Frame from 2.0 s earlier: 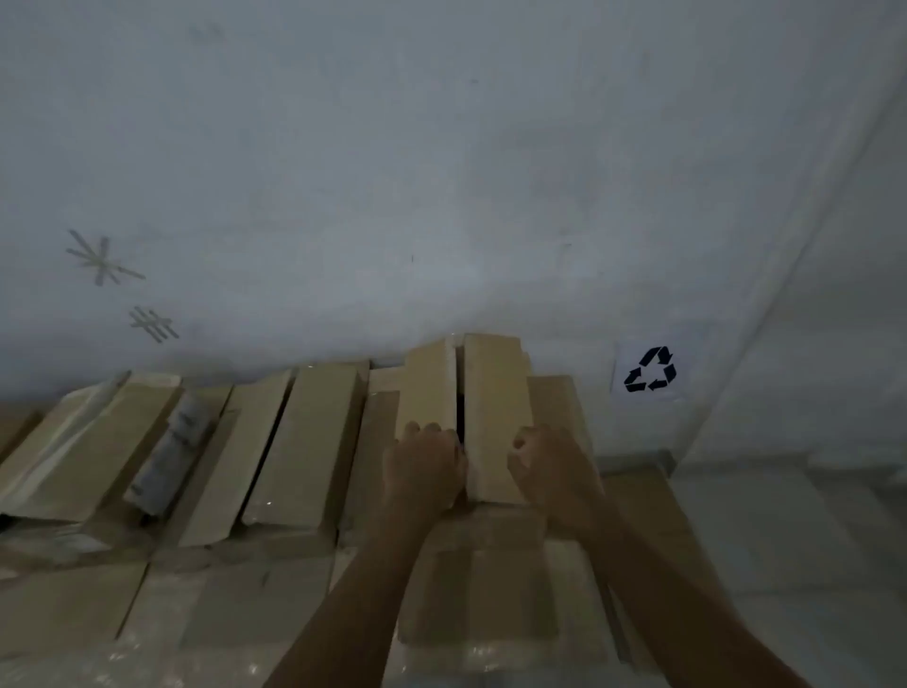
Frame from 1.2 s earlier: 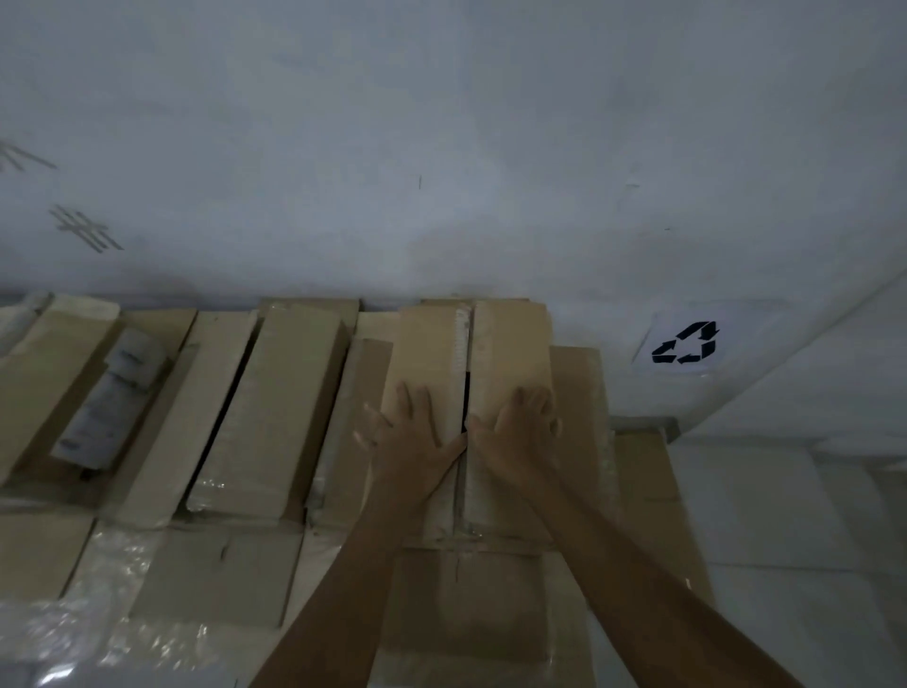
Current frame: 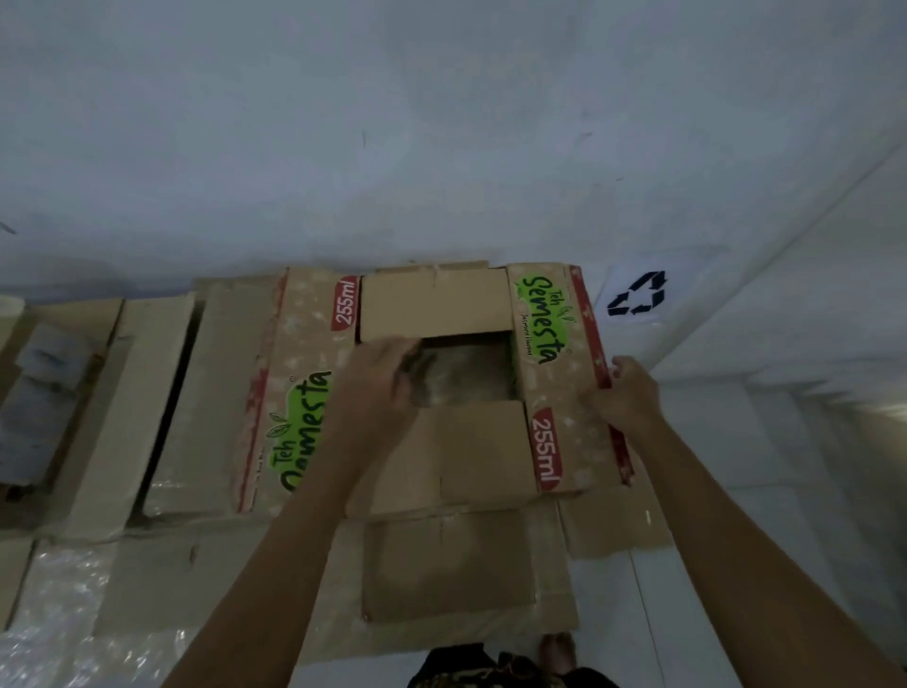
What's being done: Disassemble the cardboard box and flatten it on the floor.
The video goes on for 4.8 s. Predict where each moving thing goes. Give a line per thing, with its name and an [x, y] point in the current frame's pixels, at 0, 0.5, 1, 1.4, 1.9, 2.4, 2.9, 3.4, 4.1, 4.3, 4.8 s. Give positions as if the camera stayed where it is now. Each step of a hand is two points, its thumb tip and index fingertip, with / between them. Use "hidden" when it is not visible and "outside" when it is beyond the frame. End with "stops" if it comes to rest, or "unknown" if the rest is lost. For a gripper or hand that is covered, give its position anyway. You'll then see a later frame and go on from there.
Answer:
Teh Semesta cardboard box with red and green print: [442, 397] [440, 392] [433, 400] [472, 420] [444, 443] [434, 434] [427, 441] [408, 403] [462, 417] [490, 444] [506, 446]
left hand: [404, 377]/[408, 340] [507, 444]/[496, 391] [475, 447]/[469, 415] [401, 489]/[400, 475] [295, 432]/[277, 412] [316, 402]/[298, 390] [330, 406]/[306, 380] [323, 413]/[322, 409] [555, 506]/[525, 445] [536, 476]/[515, 444] [460, 430]/[434, 412]
right hand: [583, 383]/[605, 368] [479, 323]/[482, 273] [464, 303]/[432, 285] [502, 271]/[493, 281] [536, 243]/[504, 269] [508, 349]/[504, 337] [492, 363]/[498, 359] [398, 270]/[390, 271] [515, 388]/[549, 342] [564, 427]/[586, 373] [577, 444]/[592, 444]

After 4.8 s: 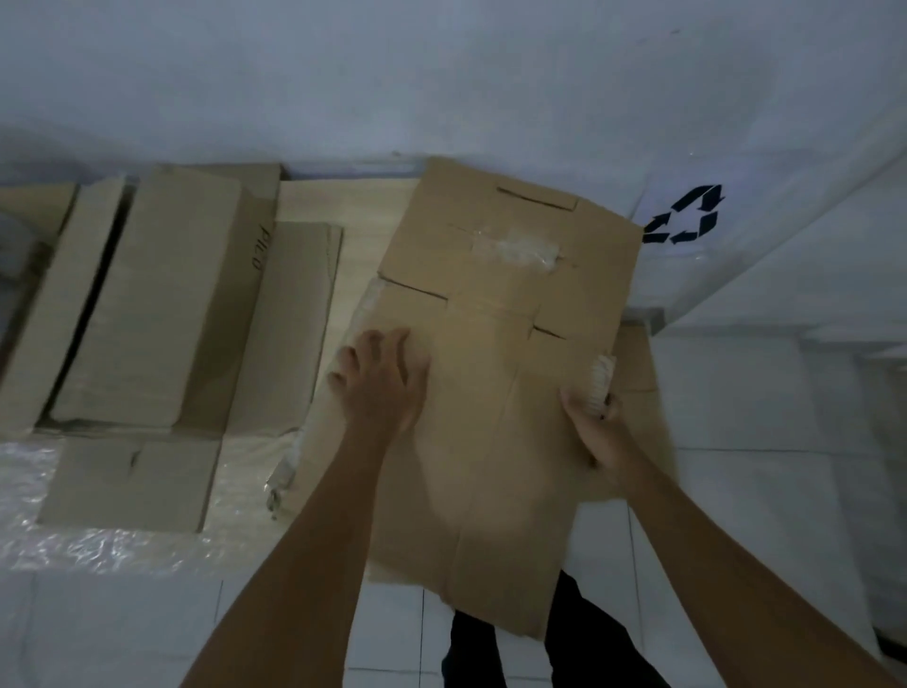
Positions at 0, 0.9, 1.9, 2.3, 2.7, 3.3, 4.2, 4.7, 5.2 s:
Teh Semesta cardboard box with red and green print: [479, 383] [446, 395] [749, 397] [703, 437] [631, 432] [605, 425] [622, 425] stops
left hand: [425, 360]/[400, 337] [328, 349]/[319, 355] [600, 362]/[587, 356] [598, 377]/[590, 384] [565, 398]/[566, 405] [549, 405]/[542, 405] [642, 473]/[630, 440] outside/[698, 684] outside
right hand: [562, 388]/[585, 389] [563, 380]/[557, 366] outside [824, 390]/[822, 396] [707, 412]/[705, 411] [661, 407]/[663, 414] [713, 482]/[717, 457] outside/[818, 683] outside

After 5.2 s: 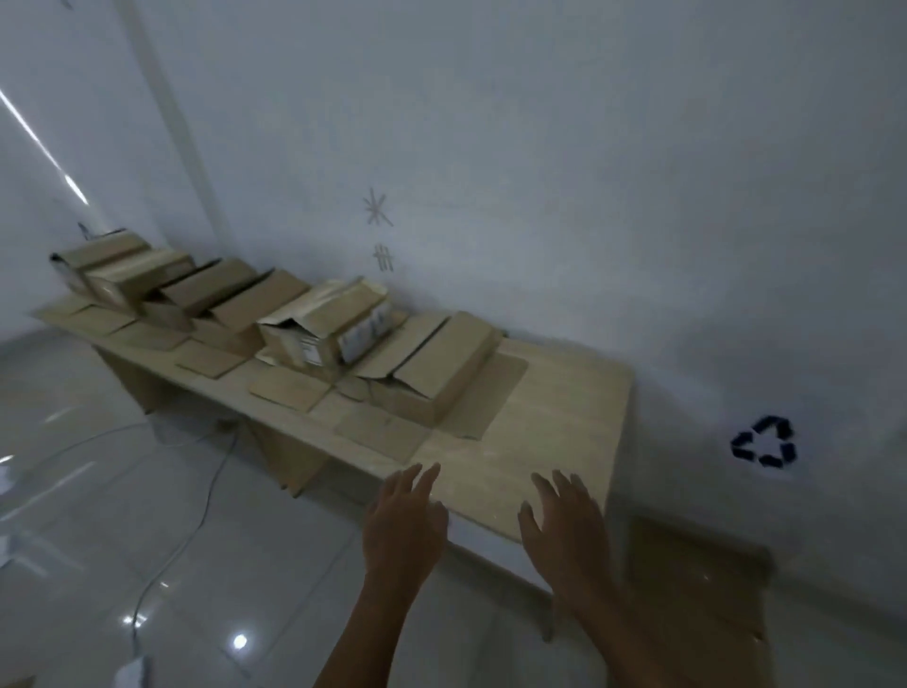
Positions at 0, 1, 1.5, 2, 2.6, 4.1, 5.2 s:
Panther Cup cardboard box with yellow inside: [429, 369] [442, 379] [455, 397] [469, 398] [477, 403] [462, 394] [453, 418]
left hand: [440, 512]/[436, 468] [386, 352]/[389, 341] [414, 372]/[405, 354] [400, 385]/[409, 367] [369, 354]/[362, 357] [395, 337]/[398, 325] [382, 350]/[384, 333]
right hand: [526, 509]/[535, 485] [395, 378]/[422, 365] [426, 410]/[440, 378] [456, 367]/[466, 371] [492, 413]/[502, 431] [478, 309]/[471, 306] [427, 349]/[450, 364]

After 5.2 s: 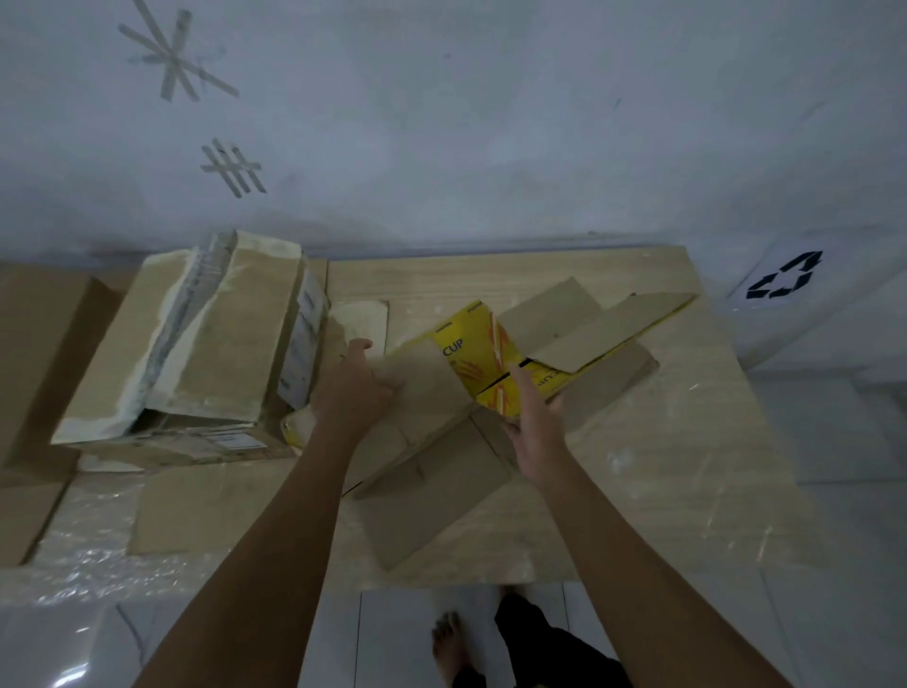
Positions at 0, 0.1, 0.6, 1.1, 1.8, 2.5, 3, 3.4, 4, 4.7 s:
Panther Cup cardboard box with yellow inside: [482, 397] [479, 396] [483, 343] [564, 391] [600, 401] [512, 426] [750, 490] outside outside [811, 424]
left hand: [396, 386]/[372, 347] [395, 384]/[386, 349] [532, 418]/[530, 381] [545, 358]/[539, 334] [544, 374]/[503, 360] [435, 408]/[418, 397] [580, 427]/[574, 428] [851, 459]/[833, 445] [875, 360]/[879, 369] [733, 421]/[720, 425]
right hand: [507, 369]/[535, 369] [492, 362]/[536, 355] [524, 326]/[534, 306] [636, 406]/[638, 395] [667, 422]/[686, 420] [619, 413]/[613, 399] [871, 459]/[869, 445] outside outside [837, 418]/[840, 422]

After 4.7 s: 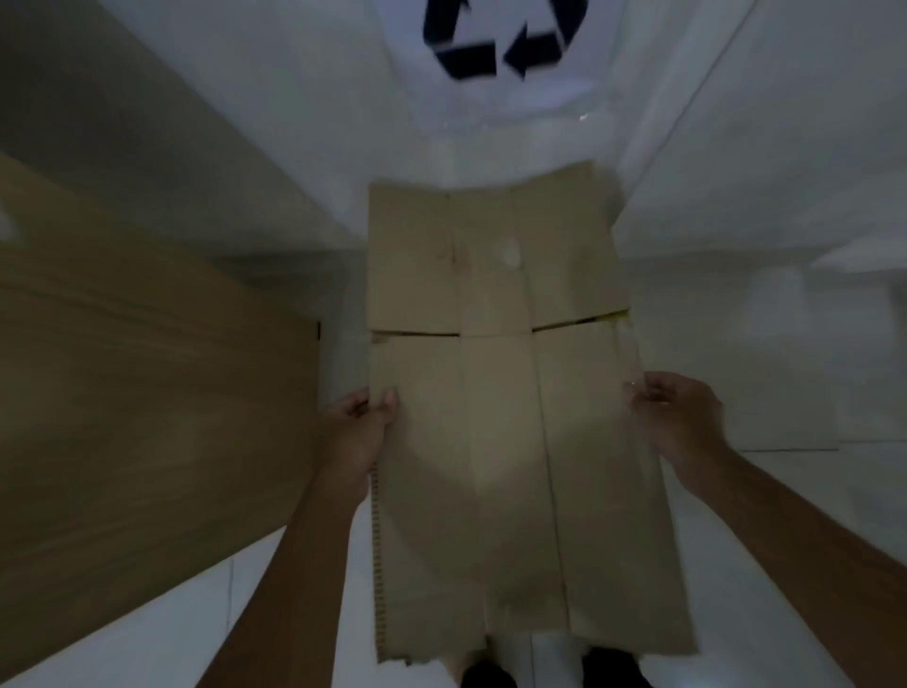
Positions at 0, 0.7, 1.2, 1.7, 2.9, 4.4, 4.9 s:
Panther Cup cardboard box with yellow inside: [503, 418] [495, 397] [493, 404] [493, 404] hidden hidden hidden
left hand: [396, 390]/[384, 394] [427, 391]/[411, 391] [461, 429]/[448, 388] outside/[344, 577] unknown
right hand: [621, 386]/[623, 398] [566, 398]/[569, 404] [546, 421]/[562, 388] outside/[600, 638] unknown

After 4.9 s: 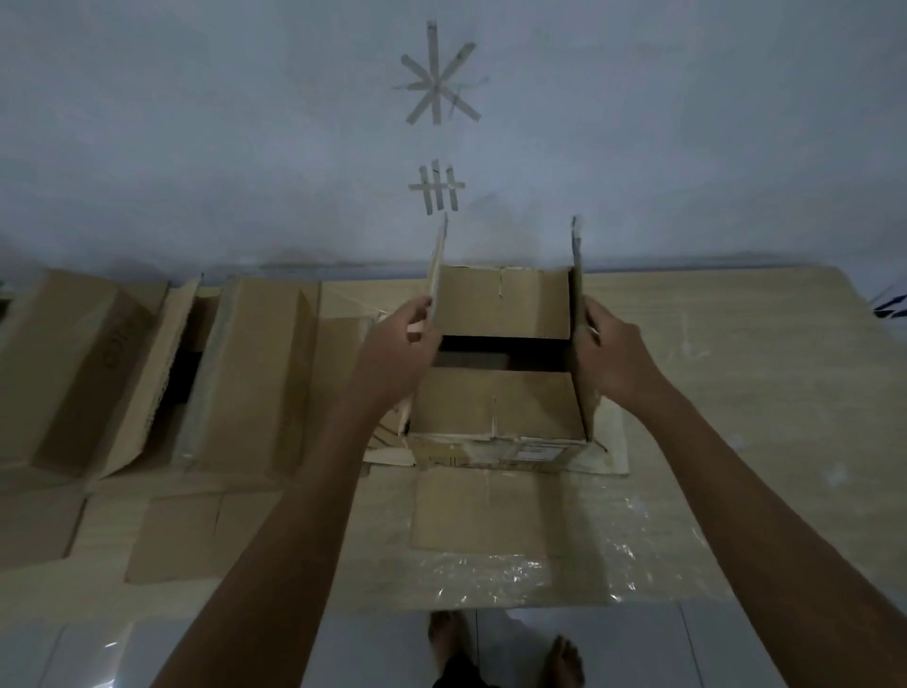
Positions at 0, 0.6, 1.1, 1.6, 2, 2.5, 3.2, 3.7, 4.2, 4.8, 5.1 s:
PICO cardboard box with white torn edges and labels: [503, 369] [504, 376] [502, 361] [503, 363] [518, 401] [536, 411] [503, 370] [563, 381] [649, 449] [643, 439] [605, 431]
left hand: [437, 326]/[431, 297] [355, 380]/[345, 355] [526, 407]/[503, 380] [532, 409]/[518, 362] [454, 377]/[431, 354] [434, 352]/[419, 332] [442, 325]/[444, 308] [653, 466]/[642, 429] [594, 419]/[578, 401] [571, 379]/[526, 366] [519, 376]/[501, 372]
right hand: [580, 324]/[568, 301] [658, 391]/[676, 397] [510, 354]/[498, 293] [524, 293]/[498, 272] [628, 298]/[578, 305] [660, 357]/[708, 373] [559, 304]/[535, 308] [630, 384]/[654, 363] [711, 471]/[738, 472] [719, 476]/[742, 468] [691, 455]/[700, 440]

